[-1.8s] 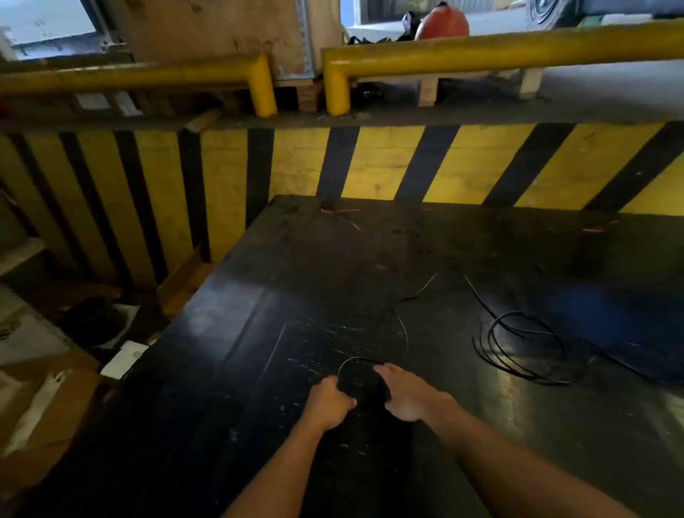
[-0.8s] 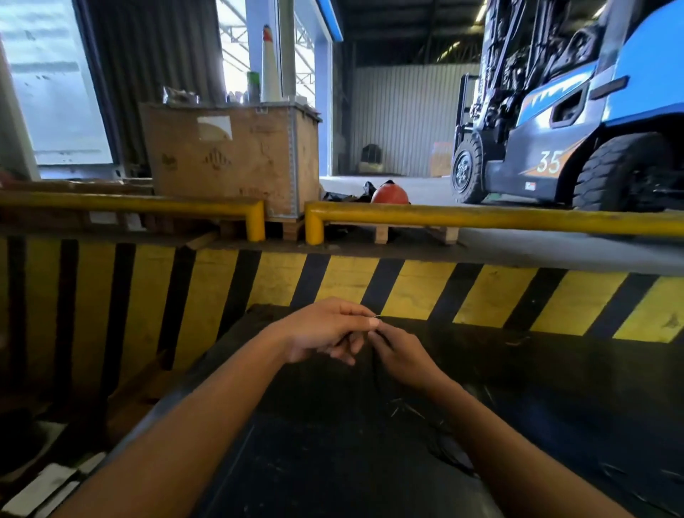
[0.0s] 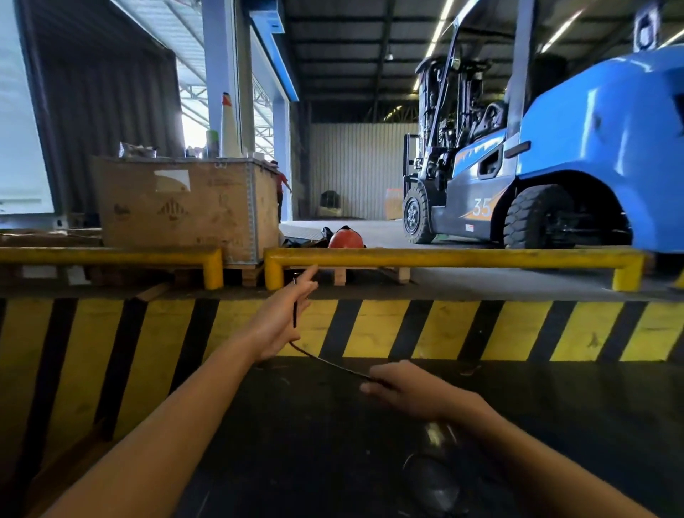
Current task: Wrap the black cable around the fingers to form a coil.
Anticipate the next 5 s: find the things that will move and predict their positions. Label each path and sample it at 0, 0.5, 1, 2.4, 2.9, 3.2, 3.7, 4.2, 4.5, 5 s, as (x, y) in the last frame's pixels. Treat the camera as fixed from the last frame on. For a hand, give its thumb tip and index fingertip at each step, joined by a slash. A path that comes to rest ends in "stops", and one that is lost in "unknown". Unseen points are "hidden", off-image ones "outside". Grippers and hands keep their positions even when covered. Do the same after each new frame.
black cable: (347, 371) (350, 344) (327, 345) (311, 297) (358, 338) (391, 343) (361, 316) (380, 265) (351, 288) (375, 262)
left hand: (310, 278)/(316, 261) (362, 316)/(391, 319) (307, 285)/(312, 274) (296, 247)/(318, 235) (367, 329)/(371, 342) (438, 291)/(457, 298) (378, 305)/(373, 311) (372, 225)/(393, 215) (368, 247)/(362, 243) (367, 219)/(397, 215)
right hand: (359, 384)/(365, 395) (373, 308)/(371, 313) (374, 342)/(374, 352) (327, 361)/(330, 377) (399, 259)/(400, 265) (397, 299)/(396, 299) (403, 313)/(415, 320) (407, 319)/(412, 351) (413, 314)/(425, 328) (369, 333)/(368, 346)

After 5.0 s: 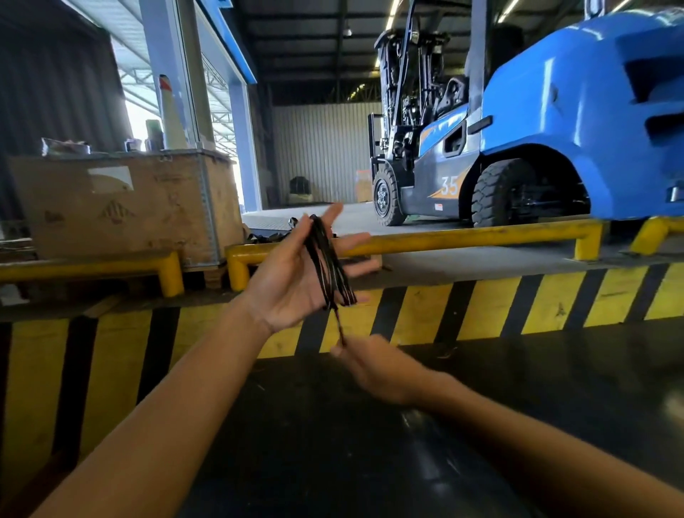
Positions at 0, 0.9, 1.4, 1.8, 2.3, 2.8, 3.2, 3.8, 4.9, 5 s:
black cable: (329, 269) (289, 241) (335, 354) (312, 305) (339, 344) (333, 374) (353, 390) (342, 384) (442, 481) (441, 495)
left hand: (315, 221)/(350, 213) (260, 201)/(290, 182) (350, 312)/(382, 318) (316, 265)/(335, 263) (343, 295)/(383, 299) (346, 318)/(368, 364) (374, 330)/(371, 390) (350, 335)/(354, 359) (434, 427)/(443, 440) (439, 443)/(442, 451)
right hand: (330, 350)/(330, 365) (337, 336)/(345, 351) (385, 270)/(396, 279) (338, 391)/(347, 400) (388, 323)/(388, 345) (363, 355)/(371, 365) (375, 344)/(363, 354) (374, 355)/(362, 337) (459, 450)/(443, 441) (461, 462)/(442, 452)

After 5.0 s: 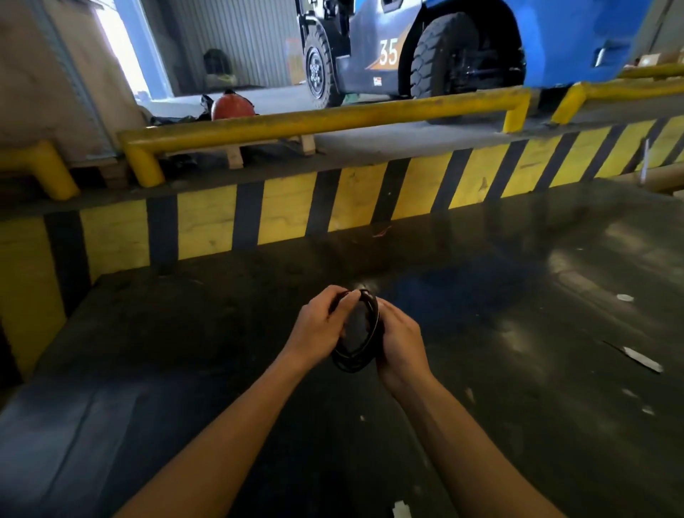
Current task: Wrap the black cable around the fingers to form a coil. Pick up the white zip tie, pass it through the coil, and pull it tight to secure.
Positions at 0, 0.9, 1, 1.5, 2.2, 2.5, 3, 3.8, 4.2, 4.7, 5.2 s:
black cable: (356, 331) (320, 453) (321, 459) (333, 381) (351, 315) (355, 304) (357, 283) (366, 257) (364, 257) (354, 250) (356, 258)
black tie strap with white tab: (401, 511) outside (406, 517) (398, 318) (422, 279) (435, 259) (463, 206) (438, 179) (462, 170) (459, 164) (437, 180)
left hand: (353, 291)/(358, 298) (344, 413)/(346, 413) (347, 420)/(348, 418) (371, 340)/(367, 345) (386, 281)/(391, 287) (389, 268)/(394, 276) (393, 240)/(399, 253) (382, 202)/(396, 200) (375, 203)/(389, 201) (364, 192)/(368, 201) (361, 192)/(370, 198)
right hand: (373, 303)/(358, 299) (403, 514)/(390, 490) (403, 510)/(389, 497) (374, 308)/(364, 298) (375, 270)/(365, 269) (384, 249)/(379, 260) (395, 228)/(391, 218) (369, 213)/(372, 225) (381, 207)/(383, 227) (365, 244)/(370, 216) (368, 229)/(363, 220)

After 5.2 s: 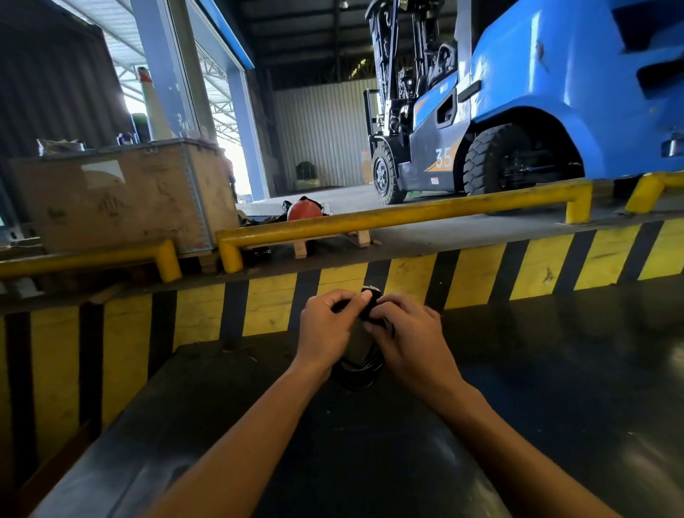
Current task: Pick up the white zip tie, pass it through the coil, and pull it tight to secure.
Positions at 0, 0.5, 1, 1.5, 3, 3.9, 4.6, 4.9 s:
black cable: (358, 350) (374, 355) (381, 398) outside (371, 313) (372, 315) (376, 305) (374, 293)
black tie strap with white tab: (371, 298) (390, 307) (400, 359) (387, 500) hidden hidden hidden hidden
black tie strap with white tab: outside outside outside outside (396, 285) (411, 288) (425, 280) (418, 282)
left hand: (364, 292)/(374, 297) (375, 306)/(386, 303) (391, 358)/(396, 357) (372, 510)/(365, 481) (386, 299)/(396, 299) (383, 293)/(388, 300) (383, 278)/(387, 290) (380, 259)/(373, 250)
right hand: (370, 325)/(365, 316) (389, 316)/(379, 318) (399, 361)/(410, 333) outside/(448, 517) (382, 278)/(379, 285) (417, 275)/(401, 267) (399, 290)/(409, 270) (397, 282)/(400, 267)

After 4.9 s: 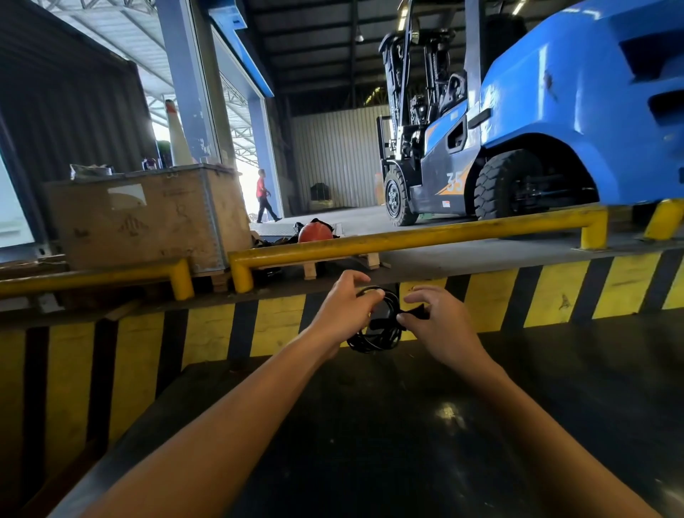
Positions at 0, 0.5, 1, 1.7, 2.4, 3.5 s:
black cable: (375, 321) (402, 317) (404, 324) (411, 329) (427, 385) outside
black tie strap with white tab: (417, 313) (431, 305) (428, 317) (399, 302) (434, 358) outside
left hand: (381, 288)/(375, 278) (396, 334)/(389, 305) (395, 331)/(380, 311) (404, 333)/(386, 286) (415, 378)/(416, 310) outside
right hand: (399, 311)/(402, 295) (416, 307)/(419, 299) (409, 313)/(419, 317) (423, 351)/(411, 323) (434, 353)/(426, 351) outside

